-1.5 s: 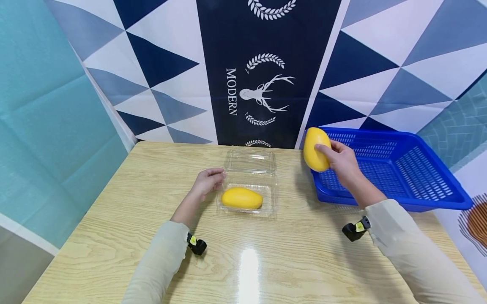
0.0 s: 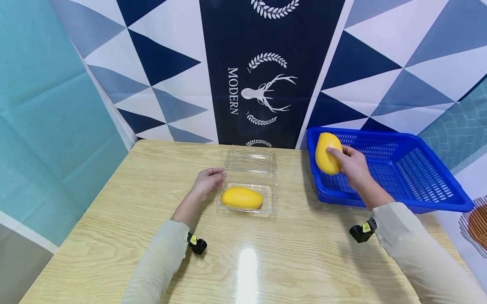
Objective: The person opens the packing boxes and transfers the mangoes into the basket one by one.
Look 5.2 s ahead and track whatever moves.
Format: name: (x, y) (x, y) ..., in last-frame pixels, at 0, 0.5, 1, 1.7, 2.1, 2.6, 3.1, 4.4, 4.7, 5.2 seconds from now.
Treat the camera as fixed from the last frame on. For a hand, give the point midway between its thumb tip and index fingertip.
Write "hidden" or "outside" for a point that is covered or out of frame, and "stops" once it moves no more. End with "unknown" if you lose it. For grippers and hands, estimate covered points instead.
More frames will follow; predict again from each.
yellow mango: (329, 154) (331, 155) (333, 155) (333, 158) (334, 158) (334, 160) stops

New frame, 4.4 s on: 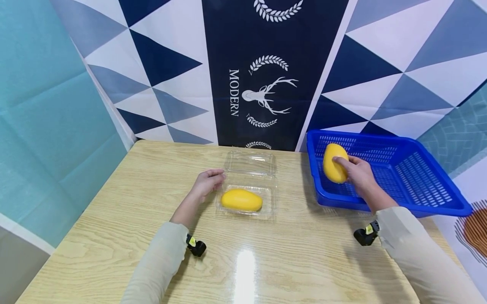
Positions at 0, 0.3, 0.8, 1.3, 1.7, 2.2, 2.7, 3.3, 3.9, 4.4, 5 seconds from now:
right hand: (347, 155) (347, 155) (347, 156) (347, 156) (347, 157) (347, 157) (346, 158) (344, 159) (344, 160) (342, 162) (342, 164)

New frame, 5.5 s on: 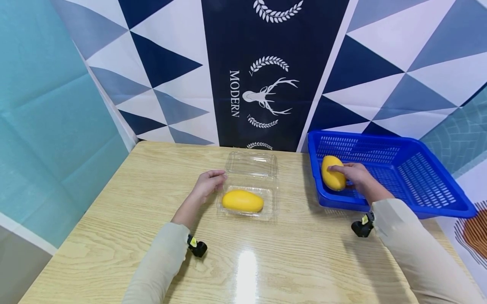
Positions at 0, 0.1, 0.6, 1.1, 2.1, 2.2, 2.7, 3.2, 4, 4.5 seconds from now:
yellow mango: (333, 173) (333, 173) (334, 175) (334, 177) (335, 178) (335, 178) (336, 178) (341, 179) stops

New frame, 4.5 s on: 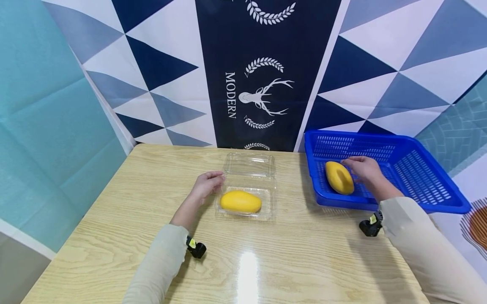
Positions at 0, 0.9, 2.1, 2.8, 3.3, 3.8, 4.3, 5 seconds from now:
right hand: (355, 159) (354, 153) (341, 151) (333, 151) (330, 152) (324, 153) (319, 155) (310, 156)

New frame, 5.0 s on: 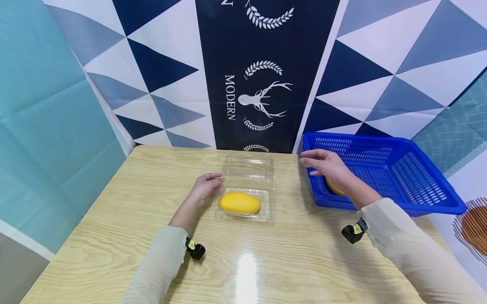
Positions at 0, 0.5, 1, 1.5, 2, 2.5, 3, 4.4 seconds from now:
right hand: (309, 157) (303, 159) (300, 160) (295, 161) (291, 163) (285, 165) (280, 167) (266, 174)

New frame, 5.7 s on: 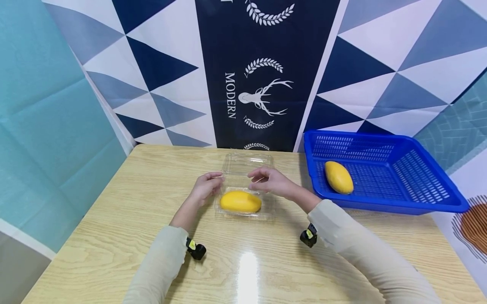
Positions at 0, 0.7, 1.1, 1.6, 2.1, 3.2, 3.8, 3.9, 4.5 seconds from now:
right hand: (256, 182) (253, 185) (251, 186) (248, 187) (246, 190) (242, 196) stops

